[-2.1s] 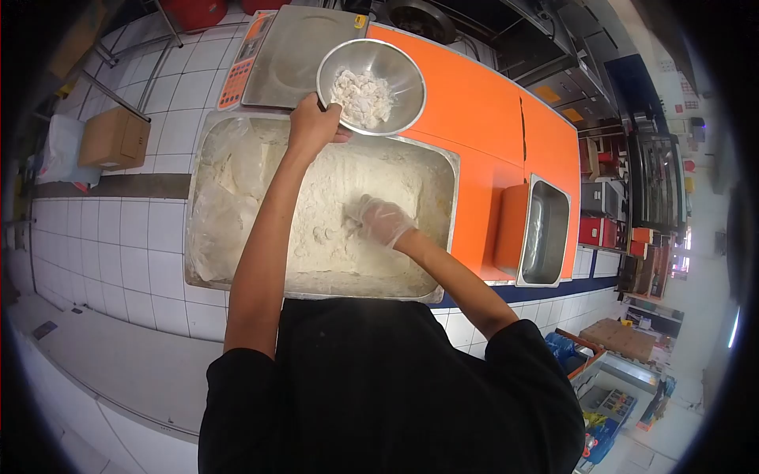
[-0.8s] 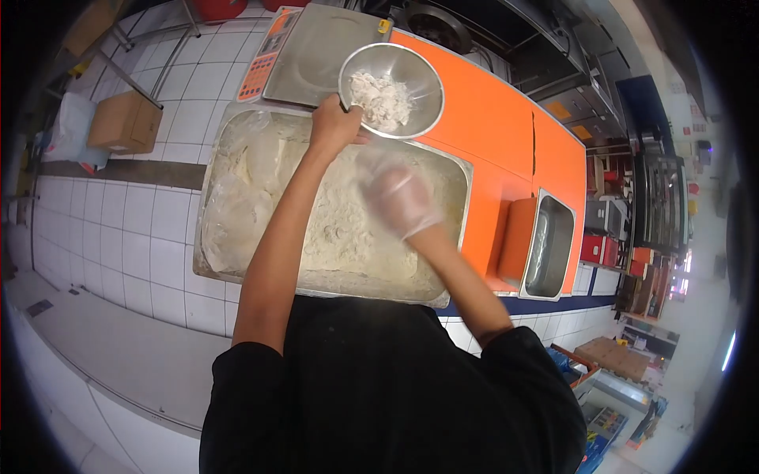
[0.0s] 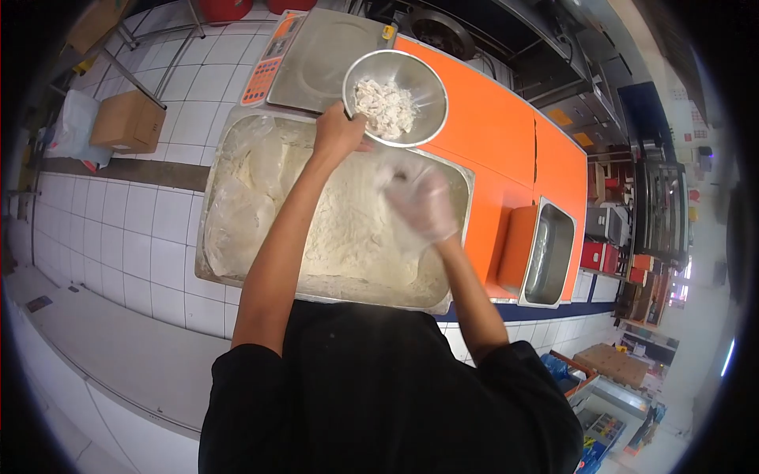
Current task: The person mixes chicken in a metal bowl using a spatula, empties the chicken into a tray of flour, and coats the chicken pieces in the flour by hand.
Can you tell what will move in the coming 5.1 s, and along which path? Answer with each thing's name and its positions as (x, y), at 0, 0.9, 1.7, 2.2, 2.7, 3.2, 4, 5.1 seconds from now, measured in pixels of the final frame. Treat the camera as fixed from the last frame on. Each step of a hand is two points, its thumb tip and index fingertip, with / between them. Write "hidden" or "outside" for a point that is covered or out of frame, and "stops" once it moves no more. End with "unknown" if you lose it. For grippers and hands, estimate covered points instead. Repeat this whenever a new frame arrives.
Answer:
round metal bowl of chicken: (396, 98) (395, 99) (395, 98) (399, 100) (397, 98) (399, 99) (400, 99) (447, 106)
flour-coated chicken piece: hidden (371, 227) (397, 230) hidden hidden hidden hidden hidden
left hand: (361, 117)/(359, 115) (361, 117)/(356, 116) (362, 117)/(360, 117) (363, 117)/(365, 114) (365, 116)/(362, 113) (366, 116)/(363, 113) (365, 116)/(365, 115) (425, 212)/(439, 193)
right hand: (385, 181)/(381, 175) (365, 228)/(362, 224) (393, 229)/(396, 235) (442, 138)/(436, 147) (373, 261)/(370, 252) (334, 252)/(325, 240) (396, 253)/(400, 251) (431, 228)/(407, 233)

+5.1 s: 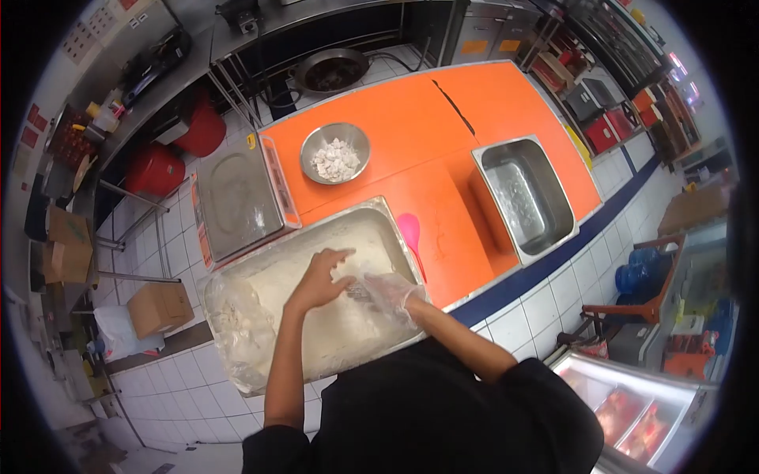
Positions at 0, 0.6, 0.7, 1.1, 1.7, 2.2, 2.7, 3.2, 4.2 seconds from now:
left hand: (346, 270)/(346, 248) (341, 307)/(339, 306) (337, 304)/(334, 303) (322, 318)/(323, 310) (158, 397)/(152, 370) (109, 302)/(118, 296) (94, 201)/(98, 198) (95, 165)/(98, 164) (116, 101)/(119, 88)
right hand: (364, 276)/(354, 290) (358, 321)/(354, 312) (360, 330)/(354, 319) (354, 392)/(362, 378) (153, 366)/(154, 361) (119, 281)/(117, 265) (101, 156)/(101, 148) (109, 105)/(110, 101) (108, 94)/(110, 89)

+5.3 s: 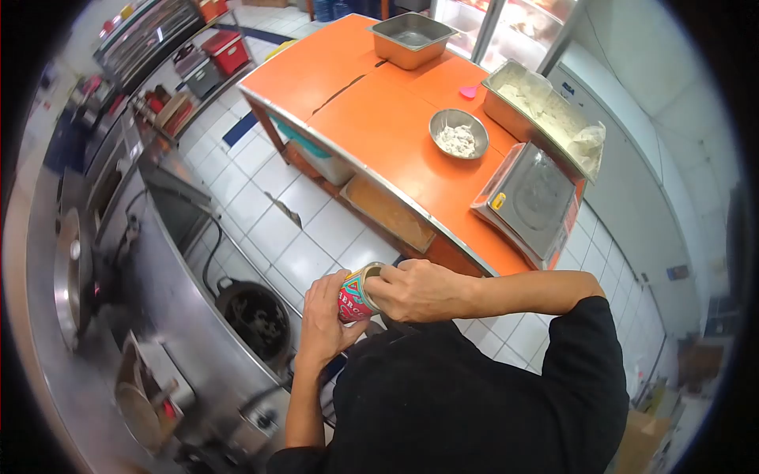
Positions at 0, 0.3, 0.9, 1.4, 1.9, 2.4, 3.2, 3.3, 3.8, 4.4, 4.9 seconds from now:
small red can: (359, 295) (332, 181) (326, 45) (332, 36) (371, 18) (358, 21) (357, 49) (371, 67) (505, 352) outside hidden
small measuring spoon: hidden hidden hidden hidden (378, 13) (416, 19) (399, 19) (396, 43) hidden hidden hidden
left hand: (363, 316)/(348, 274) (339, 204)/(330, 162) (322, 57)/(331, 35) (322, 44)/(337, 28) (366, 27)/(374, 12) (358, 29)/(359, 22) (356, 63)/(362, 50) (366, 84)/(381, 65) (470, 351)/(504, 354) (522, 457)/(528, 462) (540, 433)/(548, 423)
right hand: (393, 300)/(393, 289) (361, 182)/(361, 176) (332, 43)/(335, 40) (332, 35)/(334, 37) (388, 14)/(390, 19) (419, 21)/(422, 22) (414, 28)/(414, 30) (414, 48)/(417, 51) (496, 358)/(536, 370) outside outside

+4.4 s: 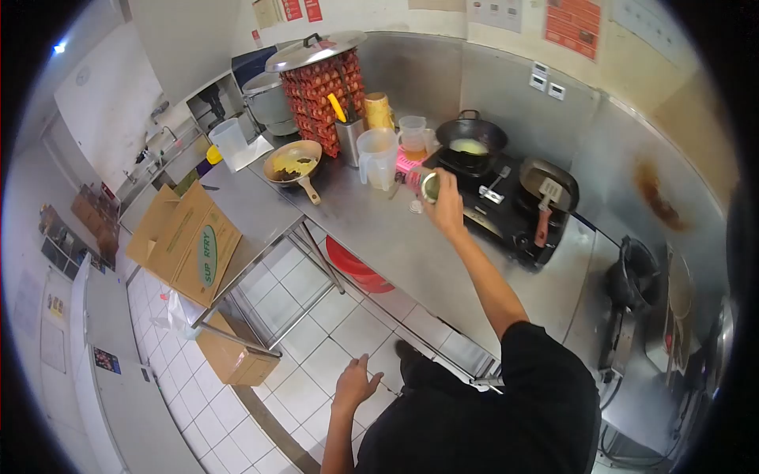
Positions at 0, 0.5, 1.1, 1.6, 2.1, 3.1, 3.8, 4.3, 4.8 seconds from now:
left hand: (380, 377)/(363, 357) (330, 365)/(317, 368) (281, 356)/(271, 354) (242, 467)/(237, 470) outside unknown
right hand: (424, 197)/(438, 170) (417, 158)/(424, 148) (297, 363)/(292, 367) (228, 442)/(241, 448) outside unknown

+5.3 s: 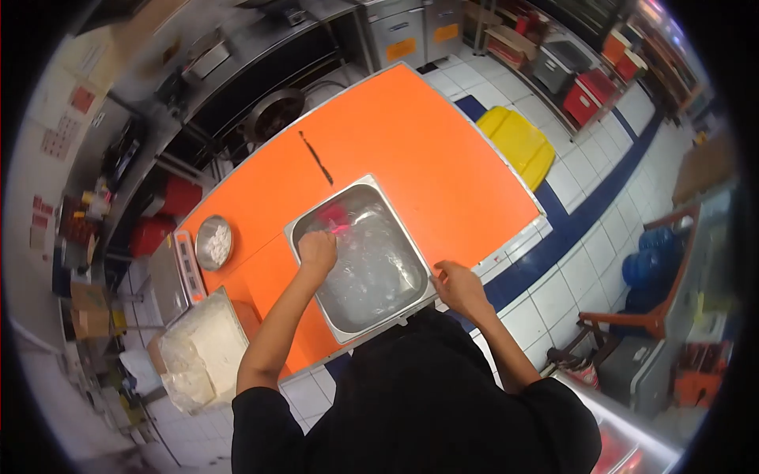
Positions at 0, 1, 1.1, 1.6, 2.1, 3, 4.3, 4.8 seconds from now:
round metal bowl of chicken: (213, 243) (216, 244) (218, 239) (296, 177) (437, 204) (435, 211) (433, 216) (444, 229)
pink plastic spatula: (336, 226) hidden hidden (367, 262) (370, 259) (364, 214) (385, 231) (443, 221)
left hand: (330, 245)/(327, 246) (343, 262)/(342, 257) (329, 273)/(329, 273) (345, 279)/(344, 282) (357, 274)/(354, 282) (361, 242)/(357, 242) (365, 249)/(364, 258) (427, 235)/(427, 232)
right hand: (435, 273)/(440, 266) (229, 240)/(231, 241) (233, 233)/(234, 235) (340, 171)/(340, 174) (481, 215)/(470, 212) (479, 219)/(465, 214) (477, 222)/(465, 220) (483, 235)/(471, 228)

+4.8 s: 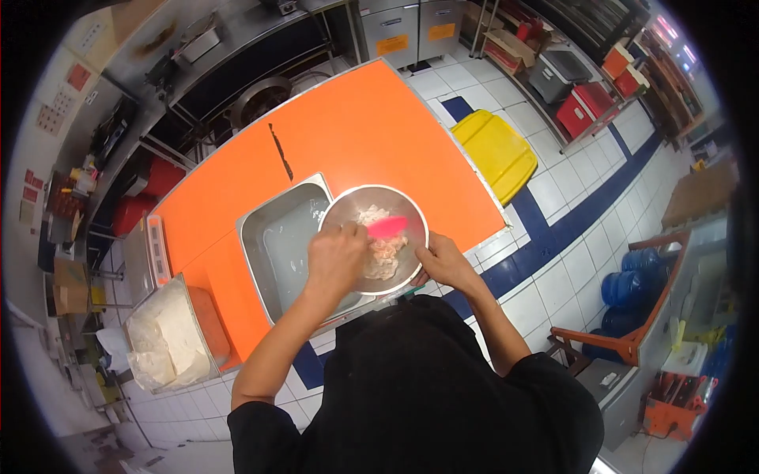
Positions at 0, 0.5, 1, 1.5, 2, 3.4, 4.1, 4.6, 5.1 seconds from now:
round metal bowl of chicken: (375, 239) (422, 240) (451, 290) (480, 343) (560, 350) (571, 345) (569, 354) (567, 355) (564, 358)
pink plastic spatula: (383, 229) (423, 265) (461, 306) (490, 351) (572, 332) (578, 364) (563, 368) (569, 369) (556, 370)
left hand: (354, 245)/(353, 242) (386, 282)/(394, 270) (429, 311)/(436, 298) (465, 349)/(470, 338) (549, 342)/(558, 330) (572, 361)/(567, 357) (555, 363)/(558, 358) (560, 366)/(559, 362) (547, 364)/(550, 359)
right hand: (419, 248)/(410, 240) (462, 259)/(454, 254) (481, 317)/(473, 311) (497, 376)/(487, 369) (567, 377)/(561, 369) (575, 373)/(570, 364) (573, 380)/(568, 373) stops

